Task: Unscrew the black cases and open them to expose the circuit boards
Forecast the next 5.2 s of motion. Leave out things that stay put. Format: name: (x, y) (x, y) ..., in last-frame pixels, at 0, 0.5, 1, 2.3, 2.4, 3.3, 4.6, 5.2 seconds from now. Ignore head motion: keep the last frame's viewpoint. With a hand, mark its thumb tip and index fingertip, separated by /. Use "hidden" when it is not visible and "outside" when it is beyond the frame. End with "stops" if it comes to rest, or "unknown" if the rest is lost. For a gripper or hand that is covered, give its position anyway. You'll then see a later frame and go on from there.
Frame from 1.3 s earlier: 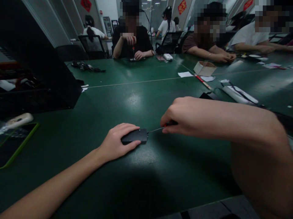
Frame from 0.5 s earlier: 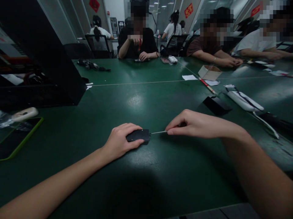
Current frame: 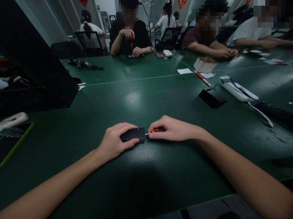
orange and black screwdriver: (154, 131) (155, 129) (151, 129) (155, 123) (155, 123) (151, 125) (143, 123) (148, 120)
left hand: (138, 139)/(138, 129) (138, 139)/(138, 129) (139, 140)/(138, 129) (134, 140)/(135, 128) stops
right hand: (149, 138)/(149, 139) (151, 135)/(151, 137) (146, 135)/(145, 134) (153, 126)/(153, 125) (152, 126)/(152, 124) (150, 128)/(149, 126) (145, 126)/(143, 123) (151, 122)/(149, 121)

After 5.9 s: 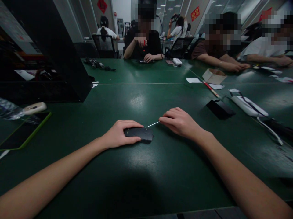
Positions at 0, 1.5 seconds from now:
right hand: (163, 122)/(160, 122) (152, 129)/(147, 126)

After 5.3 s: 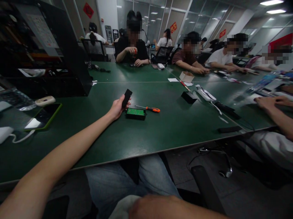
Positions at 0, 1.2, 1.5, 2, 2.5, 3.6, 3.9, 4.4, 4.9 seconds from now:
black case with green circuit board: (136, 114) (136, 114) (134, 114) (206, 109) (199, 109) stops
black case lid: (126, 99) (125, 97) (126, 98) (132, 101) (140, 111) (207, 108) (206, 107) (203, 108) (203, 108)
left hand: (124, 94)/(130, 99) (123, 93)/(129, 98) (123, 94)/(130, 99) (134, 103)/(135, 100) (138, 115)/(143, 104) (142, 115)/(146, 115) stops

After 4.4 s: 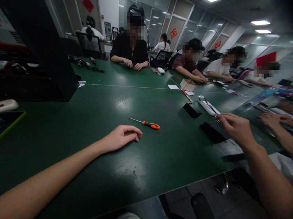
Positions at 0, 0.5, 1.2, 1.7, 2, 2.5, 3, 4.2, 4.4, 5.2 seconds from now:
orange and black screwdriver: (145, 123) (145, 123) (145, 123) (145, 123) (145, 123) (145, 123) (145, 123) (145, 123) (146, 123) (146, 115)
black plastic case: (192, 110) (192, 110) (192, 110) (192, 110) (192, 110) (192, 110) (192, 110) (132, 140) (132, 140) (132, 135)
left hand: (138, 136)/(142, 136) (139, 136)/(143, 136) (139, 137)/(143, 137) (139, 136)/(143, 137) (139, 136)/(143, 137) (139, 136)/(143, 137) (138, 134)/(142, 135) (134, 146)/(137, 130) (135, 143)/(138, 133) (135, 136)/(138, 127)
right hand: (217, 118)/(214, 121) (208, 118)/(209, 123) (203, 117)/(203, 123) (210, 116)/(210, 122) (208, 116)/(208, 122) (205, 119)/(209, 124) (203, 105)/(205, 107) (147, 130)/(146, 123) (150, 126)/(148, 126) (144, 113)/(151, 115)

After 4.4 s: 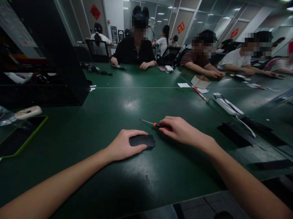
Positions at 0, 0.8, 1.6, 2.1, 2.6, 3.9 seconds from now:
orange and black screwdriver: (157, 125) (157, 118) (154, 111) (154, 112) (154, 115) (155, 114)
black plastic case: (142, 142) (141, 137) (138, 138) stops
left hand: (146, 146)/(149, 135) (146, 139)/(148, 129) (143, 141)/(145, 129) stops
right hand: (161, 128)/(159, 127) (155, 115)/(162, 117) (151, 111)/(144, 109) (150, 113)/(143, 110) (151, 115)/(143, 109) (145, 114)/(150, 110)

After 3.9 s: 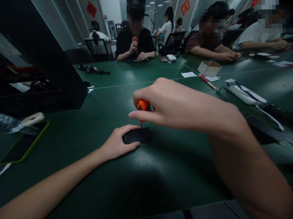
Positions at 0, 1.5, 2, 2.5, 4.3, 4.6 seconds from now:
orange and black screwdriver: (142, 116) (129, 134) (128, 136) (133, 122) hidden (159, 121)
black plastic case: (137, 136) hidden hidden (134, 138) (131, 135) (132, 135)
right hand: (131, 116)/(140, 110) (120, 142)/(123, 139) (122, 144)/(123, 143) (131, 125)/(129, 124) unknown

